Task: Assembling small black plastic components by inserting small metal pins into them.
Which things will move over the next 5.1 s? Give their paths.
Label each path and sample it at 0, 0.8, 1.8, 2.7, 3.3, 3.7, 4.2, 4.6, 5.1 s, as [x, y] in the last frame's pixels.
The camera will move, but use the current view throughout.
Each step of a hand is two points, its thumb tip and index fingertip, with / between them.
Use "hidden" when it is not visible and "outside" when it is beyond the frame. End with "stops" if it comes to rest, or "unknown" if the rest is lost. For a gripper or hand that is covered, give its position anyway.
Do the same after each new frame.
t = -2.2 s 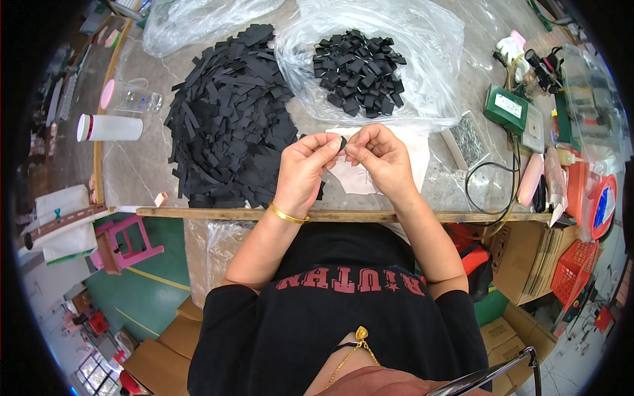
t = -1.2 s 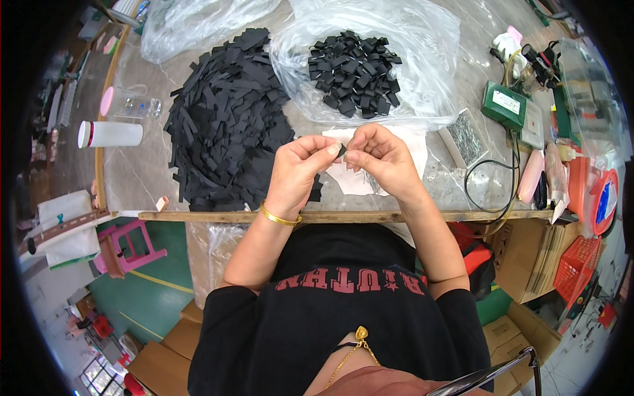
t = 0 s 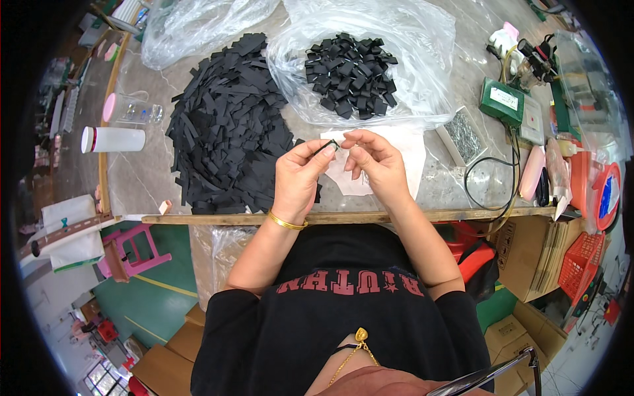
black fabric strip: [330, 144] [344, 148] hidden hidden hidden hidden hidden hidden hidden
small metal safety pin: [337, 145] [350, 148] hidden hidden hidden hidden hidden hidden hidden
small metal safety pin: hidden hidden hidden hidden [372, 160] [367, 160] [364, 150] stops
left hand: [330, 150]/[332, 142] [346, 152]/[351, 147] [302, 133]/[299, 121] [315, 145]/[315, 137] [369, 164]/[371, 161] [365, 157]/[366, 161] [353, 146]/[360, 150] [359, 148]/[365, 152] [354, 150]/[356, 156]
right hand: [352, 149]/[346, 144] [357, 155]/[352, 146] [398, 148]/[399, 147] [393, 155]/[393, 154] [381, 168]/[377, 163] [374, 166]/[373, 164] [372, 153]/[369, 148] stops

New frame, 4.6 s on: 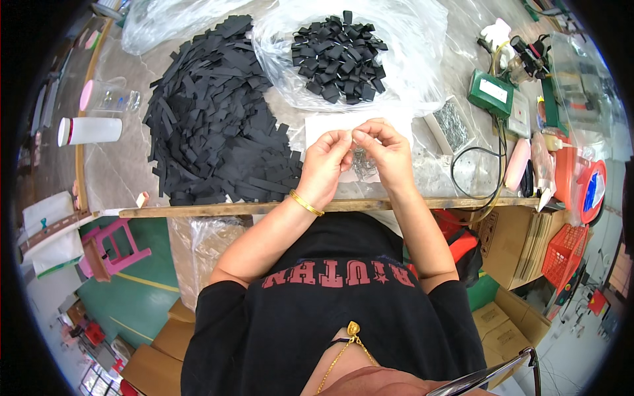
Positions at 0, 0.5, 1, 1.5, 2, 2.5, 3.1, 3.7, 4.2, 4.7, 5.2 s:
black fabric strip: hidden hidden hidden hidden hidden hidden hidden [273, 137] [284, 131] [283, 133] [292, 136]
small metal safety pin: [353, 136] [349, 134] [340, 147] [329, 147] [284, 153] [265, 161] [297, 133] [275, 151] [284, 136] [283, 137] [291, 126]
left hand: [346, 133]/[352, 138] [341, 136]/[342, 142] [333, 148]/[330, 148] [286, 128]/[279, 125] [245, 123]/[243, 116] [238, 127]/[238, 129] [213, 116]/[209, 122] [268, 120]/[272, 123] [275, 134]/[279, 127] [277, 138]/[281, 128] [284, 134]/[288, 128]
right hand: [358, 136]/[358, 133] [357, 139]/[358, 129] [357, 150]/[352, 147] [341, 150]/[339, 147] [294, 158]/[292, 152] [274, 162]/[274, 161] [305, 132]/[305, 130] [291, 155]/[289, 153] [293, 138]/[296, 137] [294, 139]/[293, 137] [300, 130]/[297, 124]

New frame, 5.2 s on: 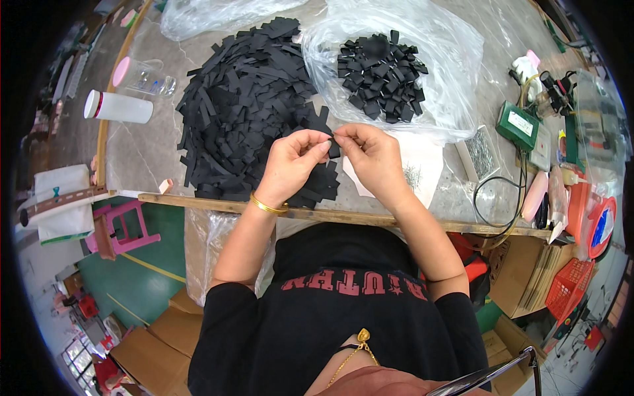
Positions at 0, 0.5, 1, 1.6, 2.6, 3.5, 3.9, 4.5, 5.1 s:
black fabric strip: [333, 147] [337, 127] [338, 130] [337, 133] [335, 135] [338, 137] stops
small metal safety pin: [333, 137] [340, 124] [343, 133] [342, 137] stops
left hand: [325, 144]/[329, 139] [332, 130]/[338, 123] [332, 133]/[333, 124] [330, 137]/[333, 128] [330, 138]/[331, 131] unknown
right hand: [341, 142]/[339, 136] [347, 129]/[344, 124] [355, 134]/[354, 127] [351, 142]/[350, 137] [349, 144]/[346, 142] [348, 144]/[347, 142] unknown

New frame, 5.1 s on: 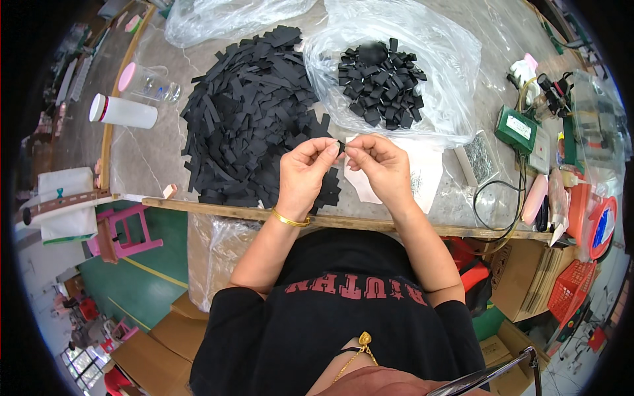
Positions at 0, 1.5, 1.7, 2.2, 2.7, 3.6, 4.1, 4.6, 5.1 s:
black fabric strip: [341, 148] [343, 154] [345, 152] [346, 151] [340, 145] [347, 143] [355, 151] [389, 49] hidden
small metal safety pin: [345, 148] [345, 153] [347, 152] [350, 151] [350, 145] [351, 146] [359, 153] hidden hidden
left hand: [334, 148]/[338, 143] [337, 156]/[341, 150] [340, 156]/[342, 151] [340, 151]/[342, 147] [340, 150]/[342, 142] [340, 149]/[341, 140] [350, 155]/[355, 150] [399, 68]/[383, 55] [367, 118]/[365, 105]
right hand: [353, 150]/[350, 146] [352, 157]/[348, 151] [353, 156]/[350, 151] [356, 152]/[351, 155] [357, 148]/[352, 151] [363, 149]/[357, 149] [366, 153]/[354, 147] [428, 146]/[424, 144] [416, 171]/[424, 173]

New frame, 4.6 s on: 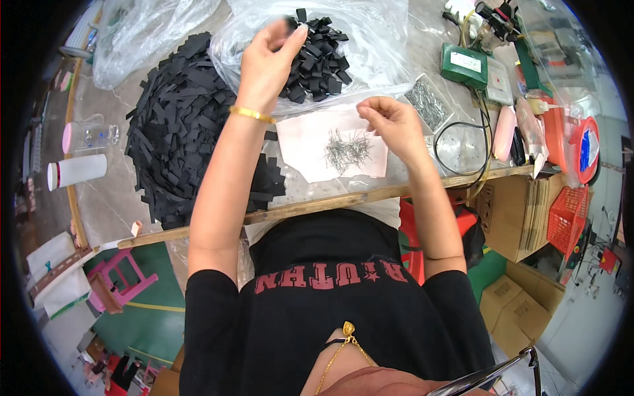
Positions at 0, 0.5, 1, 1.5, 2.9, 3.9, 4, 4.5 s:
left hand: [305, 38]/[290, 31] [286, 100]/[281, 87] [281, 123]/[279, 110] [288, 132]/[287, 120] [312, 127]/[311, 123] [315, 134]/[313, 130] stops
right hand: [363, 108]/[360, 107] [363, 136]/[372, 137] [364, 134]/[371, 135] [364, 136]/[371, 135] [350, 125]/[356, 126] [344, 122]/[347, 122] [346, 122]/[348, 123] [336, 140]/[336, 137]

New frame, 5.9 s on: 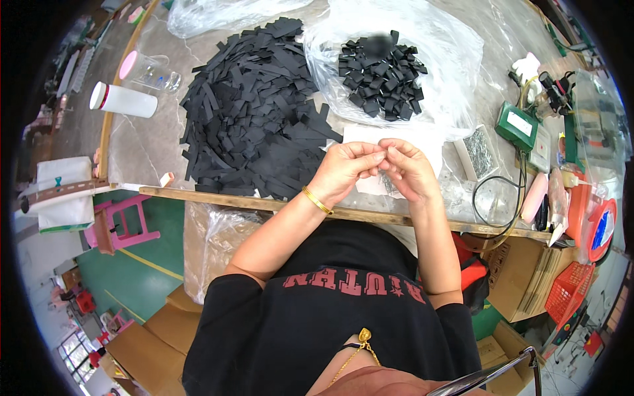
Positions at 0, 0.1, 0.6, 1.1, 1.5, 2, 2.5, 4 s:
black fabric strip: [331, 134] [331, 134] [331, 134] [333, 135] [307, 135] [340, 142] [345, 146] [350, 154]
small metal safety pin: [384, 150] [387, 155] [384, 159] [369, 149] [343, 160] hidden hidden hidden
left hand: [379, 154]/[385, 153] [379, 158]/[386, 157] [380, 165]/[385, 165] [322, 135]/[327, 128] [309, 128]/[306, 126] [329, 142]/[337, 140] [337, 144]/[344, 137] [346, 150]/[350, 145]
right hand: [390, 150]/[385, 143] [392, 155]/[385, 147] [390, 159]/[385, 154] [375, 152]/[373, 150] [351, 159]/[353, 155] [345, 173]/[341, 164] [347, 159]/[347, 159] [359, 150]/[361, 147]

